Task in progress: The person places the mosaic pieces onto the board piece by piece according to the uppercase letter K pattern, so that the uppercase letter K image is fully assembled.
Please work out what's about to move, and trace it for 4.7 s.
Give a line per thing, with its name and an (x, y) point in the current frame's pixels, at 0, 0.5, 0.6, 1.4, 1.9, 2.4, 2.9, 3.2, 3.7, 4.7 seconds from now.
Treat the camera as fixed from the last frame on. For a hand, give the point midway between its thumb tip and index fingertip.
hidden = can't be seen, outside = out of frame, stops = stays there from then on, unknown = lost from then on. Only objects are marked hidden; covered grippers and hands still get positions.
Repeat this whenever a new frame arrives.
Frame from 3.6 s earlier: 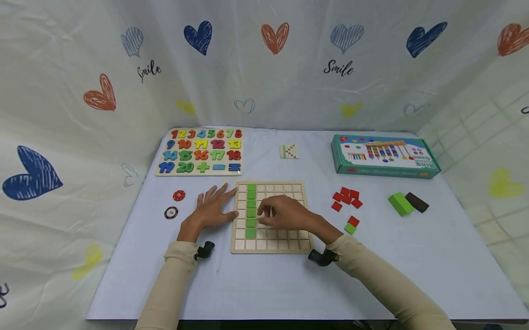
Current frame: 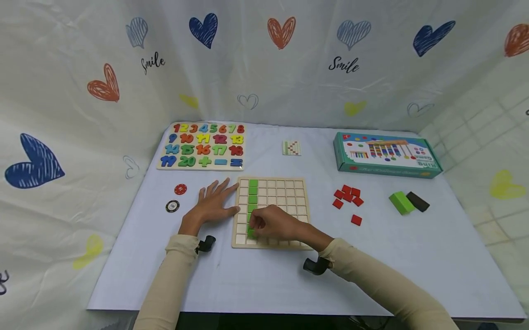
red square tile: (355, 192) (355, 192) (355, 192) (355, 192) (357, 192) (358, 192) (357, 193) (358, 194) (358, 195) (324, 179)
right hand: (260, 234) (260, 241) (259, 243) (259, 239) (334, 194) (362, 196) (365, 197) (365, 198) (365, 197) (332, 179)

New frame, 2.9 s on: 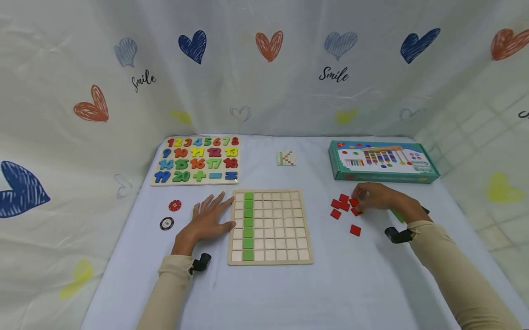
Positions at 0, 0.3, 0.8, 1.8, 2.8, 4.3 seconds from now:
red square tile: (354, 202) (354, 203) (355, 203) (319, 188) (285, 195) (285, 195)
right hand: (362, 205) (362, 206) (362, 205) (328, 188) (293, 193) (351, 200)

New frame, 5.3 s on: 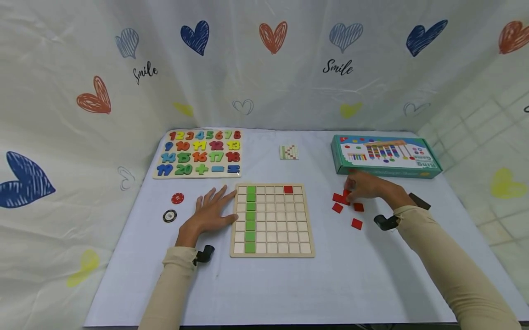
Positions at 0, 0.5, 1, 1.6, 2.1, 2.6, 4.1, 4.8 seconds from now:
red square tile: (346, 192) (346, 193) (330, 187) (282, 193) (280, 198) stops
right hand: (353, 197) (354, 193) (338, 187) (291, 193) (288, 197) (288, 200) (349, 205) (355, 205)

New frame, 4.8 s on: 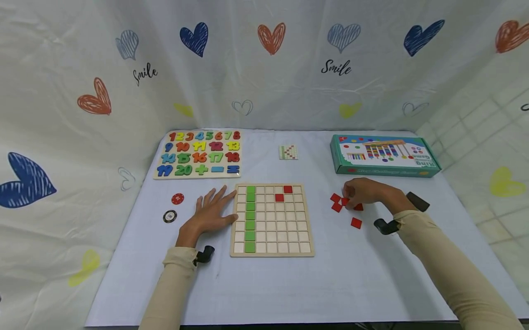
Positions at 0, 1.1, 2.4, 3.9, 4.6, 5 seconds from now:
red square tile: (345, 202) (296, 195) (269, 206) stops
red square tile: (335, 198) hidden hidden (334, 196) (332, 192) (305, 192)
right hand: (354, 204) (305, 194) (297, 192) (344, 199) (340, 193) (314, 193)

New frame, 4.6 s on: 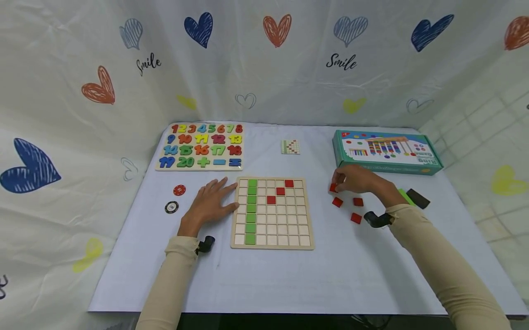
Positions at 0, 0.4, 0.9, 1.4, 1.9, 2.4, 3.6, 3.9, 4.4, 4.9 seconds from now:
red square tile: (334, 188) (307, 187) (263, 205) (261, 209) stops
red square tile: (358, 202) (358, 202) (358, 202) (358, 202) (358, 202) (358, 202) (359, 198) (358, 200) (332, 192) (281, 204)
right hand: (342, 189) (316, 188) (270, 204) (268, 208) (272, 206) (335, 193) (365, 201) (367, 201) (340, 193) (288, 204)

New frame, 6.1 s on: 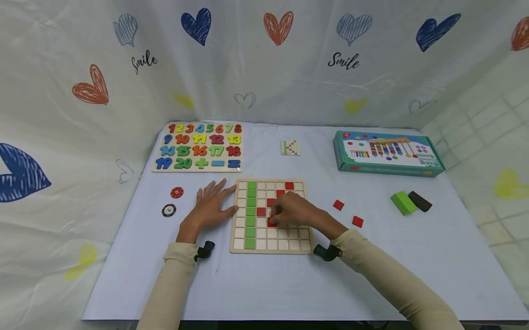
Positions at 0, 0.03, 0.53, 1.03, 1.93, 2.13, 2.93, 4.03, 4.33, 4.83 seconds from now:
red square tile: (357, 221) (357, 221) (357, 221) (357, 221) (358, 221) (357, 221) (357, 218) (294, 226) (281, 231) (283, 232)
right hand: (278, 223) (278, 223) (278, 223) (282, 219) (362, 214) (365, 221) (366, 221) (303, 226) (290, 231) (291, 231)

